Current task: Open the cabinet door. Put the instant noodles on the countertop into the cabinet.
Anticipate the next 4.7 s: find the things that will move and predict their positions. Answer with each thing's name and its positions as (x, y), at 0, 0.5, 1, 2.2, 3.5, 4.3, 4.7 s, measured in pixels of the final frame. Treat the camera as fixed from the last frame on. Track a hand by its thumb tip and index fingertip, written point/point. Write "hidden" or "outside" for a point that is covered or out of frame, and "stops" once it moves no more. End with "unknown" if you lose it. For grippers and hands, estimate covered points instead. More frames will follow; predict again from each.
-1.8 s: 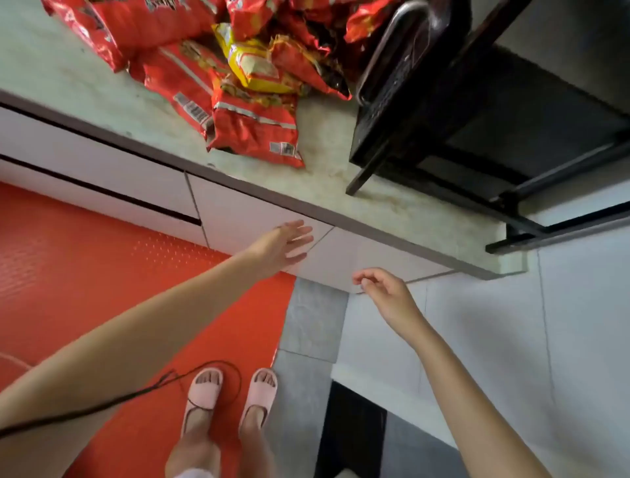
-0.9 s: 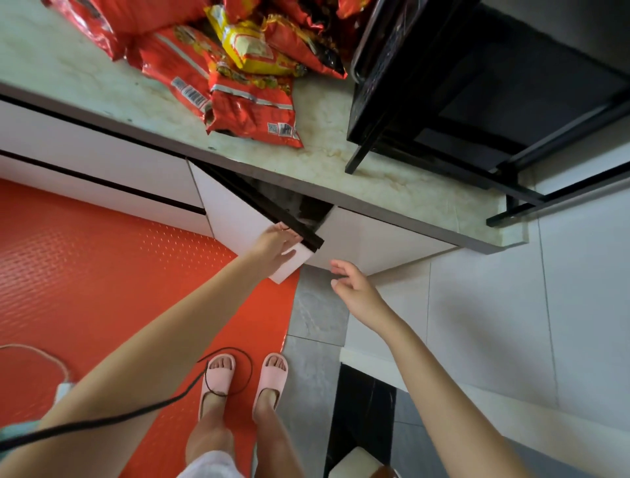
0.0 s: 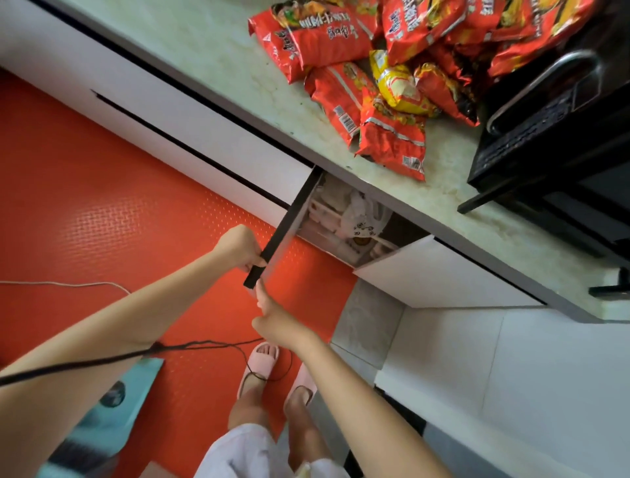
white cabinet door with black trim: (438, 279) (438, 279) (428, 277) (472, 340) (513, 358) stops
red instant noodle packet: (393, 139) (393, 139) (393, 139) (393, 139) (393, 139) (394, 138) (388, 85)
left hand: (263, 266)/(259, 260) (252, 241)/(255, 239) (355, 250)/(360, 232) (454, 346)/(460, 338) (433, 220)/(441, 217) (379, 69)/(387, 70) (412, 35)/(389, 84)
right hand: (262, 323)/(256, 274) (265, 299)/(249, 269) (471, 250)/(457, 248) (496, 413)/(511, 405) (467, 271)/(492, 226) (366, 176)/(369, 122) (426, 95)/(420, 47)

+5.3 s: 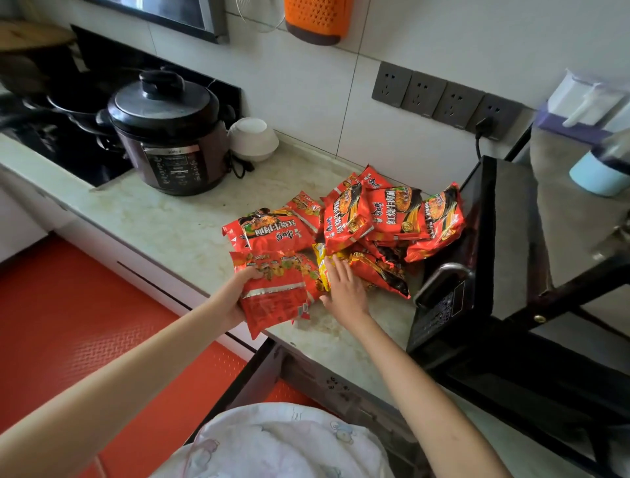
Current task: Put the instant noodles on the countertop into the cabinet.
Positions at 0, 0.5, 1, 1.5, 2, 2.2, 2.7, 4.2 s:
red instant noodle packet: (274, 291) (243, 297) (236, 361) outside (288, 471) (329, 431) hidden (475, 384)
yellow instant noodle packet: (325, 262) (330, 250) (309, 292) (326, 428) (340, 468) (338, 462) (362, 405) (449, 369)
left hand: (266, 274)/(267, 274) (235, 283)/(237, 285) (235, 328)/(255, 327) (265, 466)/(309, 440) outside/(334, 455) outside/(331, 450) (346, 418)/(351, 393) (406, 401)/(413, 399)
right hand: (323, 294)/(330, 256) (348, 255)/(341, 236) (347, 306)/(339, 291) (369, 457)/(369, 436) outside/(376, 463) (354, 473)/(369, 438) (365, 425)/(374, 403) (441, 374)/(468, 378)

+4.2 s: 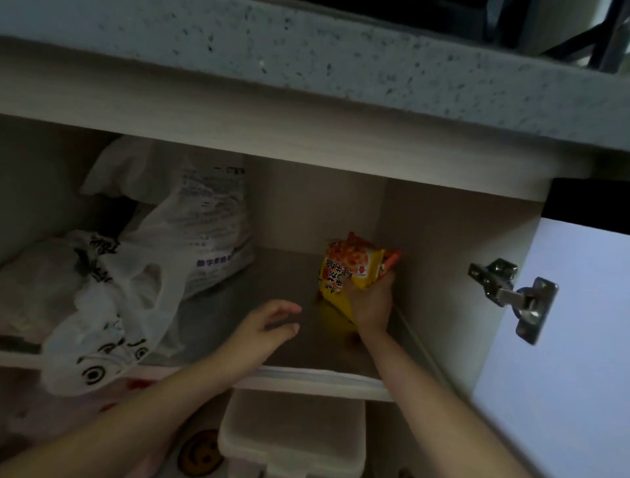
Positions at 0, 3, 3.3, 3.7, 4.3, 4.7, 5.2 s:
yellow instant noodle packet: (348, 276) (365, 248) stops
red instant noodle packet: hidden hidden hidden hidden hidden (107, 45) (83, 13)
left hand: (296, 325)/(305, 311) (364, 269)/(336, 241) (295, 297)/(304, 298) (74, 287)/(108, 291) outside outside outside
right hand: (339, 278)/(375, 269) (363, 281)/(363, 277) (352, 300)/(348, 300) (163, 325)/(172, 330) outside (94, 31)/(125, 37) outside

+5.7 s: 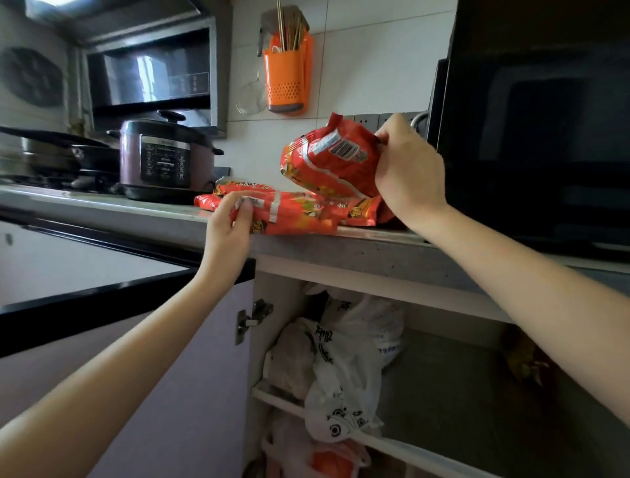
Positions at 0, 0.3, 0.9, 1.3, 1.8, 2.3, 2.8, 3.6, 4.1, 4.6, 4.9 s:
red instant noodle packet: (283, 213) (274, 266) (334, 387) (343, 410) (355, 427) (386, 465) (410, 471) (453, 338) (490, 333) (498, 339) (488, 333)
red instant noodle packet: (333, 160) (296, 218) (334, 352) (399, 417) (416, 452) (414, 413) (445, 422) (472, 347) (502, 333) (512, 343) (506, 339)
left hand: (249, 199)/(265, 205) (235, 236)/(249, 238) (296, 368)/(317, 362) outside/(364, 350) outside/(383, 398) (421, 427)/(395, 388) (458, 452)/(434, 399) (477, 362)/(442, 339) (519, 345)/(478, 330) (533, 352)/(488, 331) (521, 359)/(484, 323)
right hand: (373, 134)/(380, 139) (356, 225)/(347, 212) (353, 411)/(363, 344) (404, 455)/(406, 380) (426, 476)/(400, 393) (434, 469)/(421, 401) (465, 473)/(461, 404) (528, 410)/(534, 386) (523, 402)/(530, 382) (525, 402)/(524, 384) (522, 402)/(525, 384)

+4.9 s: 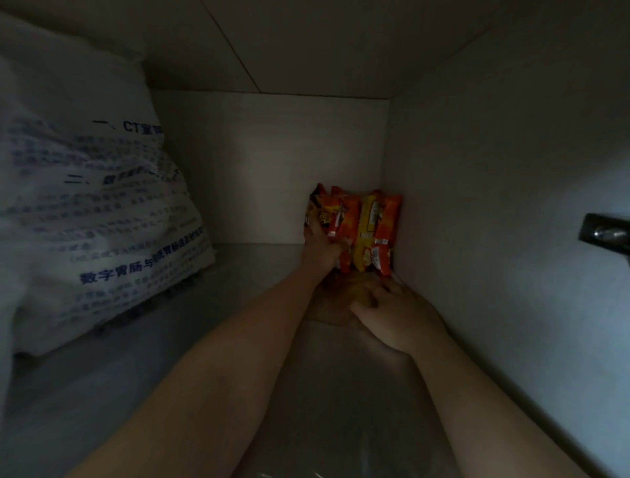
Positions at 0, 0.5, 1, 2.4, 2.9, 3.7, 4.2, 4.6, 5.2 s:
red instant noodle packet: (320, 219) (324, 220) (323, 220) (259, 244) stops
left hand: (358, 242)/(318, 210) (354, 242)/(329, 222) (342, 247)/(317, 228) unknown
right hand: (351, 297)/(359, 271) (350, 297)/(358, 273) (350, 295)/(361, 265) outside unknown

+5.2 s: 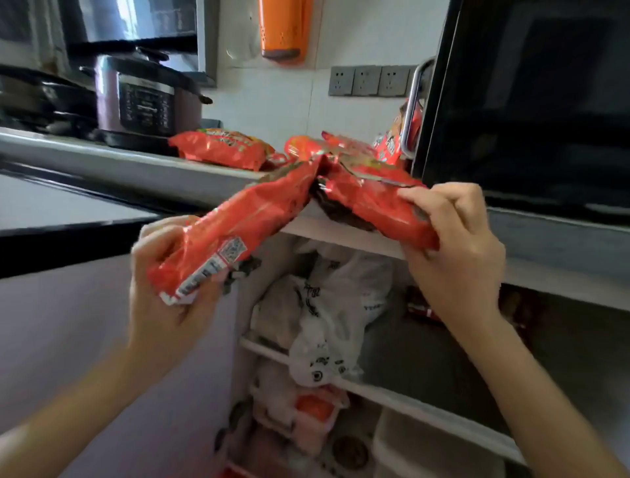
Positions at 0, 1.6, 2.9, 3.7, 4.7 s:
red instant noodle packet: (421, 304) (421, 304) (470, 311) (481, 306) hidden
red instant noodle packet: (236, 232) (396, 373) (415, 308) (464, 304) (465, 301)
red instant noodle packet: (374, 195) (351, 326) (398, 299) (456, 303) (451, 300)
left hand: (222, 261)/(196, 232) (382, 360)/(357, 325) (419, 320)/(385, 296) (470, 315)/(452, 290) (445, 310)/(441, 299)
right hand: (397, 223)/(405, 190) (410, 404)/(421, 367) (459, 329)/(460, 317) (466, 320)/(467, 314) unknown

